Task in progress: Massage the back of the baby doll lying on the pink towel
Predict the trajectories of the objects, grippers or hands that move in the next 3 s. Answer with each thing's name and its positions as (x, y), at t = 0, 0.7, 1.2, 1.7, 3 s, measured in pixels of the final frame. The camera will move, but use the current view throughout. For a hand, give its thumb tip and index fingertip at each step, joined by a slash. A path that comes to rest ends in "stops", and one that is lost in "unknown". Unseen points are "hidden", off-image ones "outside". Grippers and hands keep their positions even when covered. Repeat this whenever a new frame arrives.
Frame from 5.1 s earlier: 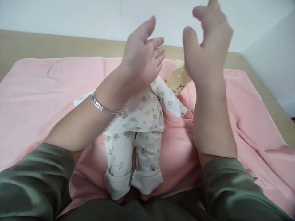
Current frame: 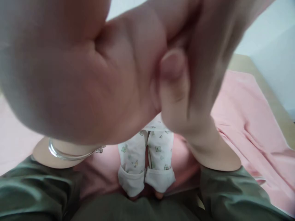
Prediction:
baby doll in white patterned pajamas: (147, 130) (147, 130) (147, 130) (147, 130) (146, 122)

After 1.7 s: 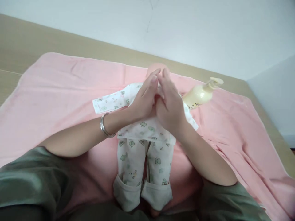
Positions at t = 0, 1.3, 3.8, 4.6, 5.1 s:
left hand: (153, 75)/(167, 70) (148, 91)/(152, 83) (148, 91)/(152, 85) (149, 98)/(150, 84) (149, 93)/(150, 84)
right hand: (159, 95)/(154, 73) (153, 98)/(153, 86) (156, 97)/(159, 89) (155, 96)/(158, 81) (155, 99)/(156, 86)

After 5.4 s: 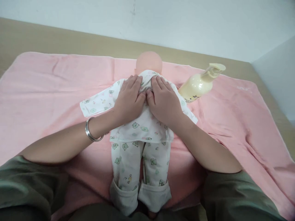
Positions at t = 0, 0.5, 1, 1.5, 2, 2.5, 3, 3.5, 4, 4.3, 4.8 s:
left hand: (142, 91)/(141, 77) (145, 93)/(143, 78) (140, 85)/(142, 77) (140, 85)/(142, 77) (141, 86)/(143, 77) (141, 87)/(140, 75) stops

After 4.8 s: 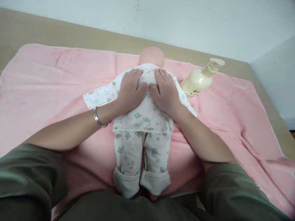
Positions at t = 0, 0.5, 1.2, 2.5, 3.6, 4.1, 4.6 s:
left hand: (145, 83)/(144, 72) (142, 79)/(144, 70) (144, 82)/(145, 70) (140, 82)/(146, 73) (142, 79)/(147, 72) (157, 46)/(169, 46) (184, 30)/(207, 64)
right hand: (151, 84)/(154, 69) (148, 93)/(151, 77) (149, 89)/(155, 81) (148, 89)/(144, 74) (149, 89)/(142, 72) (211, 50)/(222, 5) (192, 53)/(204, 35)

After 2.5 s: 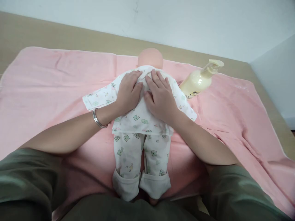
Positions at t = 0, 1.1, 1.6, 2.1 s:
left hand: (139, 83)/(145, 74) (141, 80)/(146, 73) (156, 47)/(168, 47) (182, 32)/(206, 65)
right hand: (147, 90)/(143, 75) (148, 91)/(142, 74) (209, 51)/(220, 7) (191, 54)/(203, 36)

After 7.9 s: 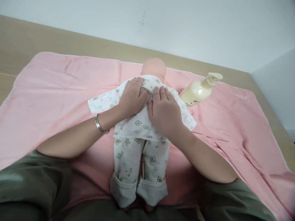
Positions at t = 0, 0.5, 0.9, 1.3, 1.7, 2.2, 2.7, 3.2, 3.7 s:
left hand: (143, 90)/(143, 79) (144, 91)/(143, 79) (147, 99)/(151, 85) (142, 87)/(143, 78) (147, 95)/(149, 82) (143, 87)/(146, 78) (144, 89)/(146, 78) stops
right hand: (150, 100)/(155, 86) (149, 100)/(155, 85) (153, 94)/(158, 80) (151, 96)/(154, 82) (152, 92)/(156, 78) (150, 98)/(152, 86) (151, 99)/(157, 86) (149, 98)/(154, 84) (152, 92)/(158, 78)

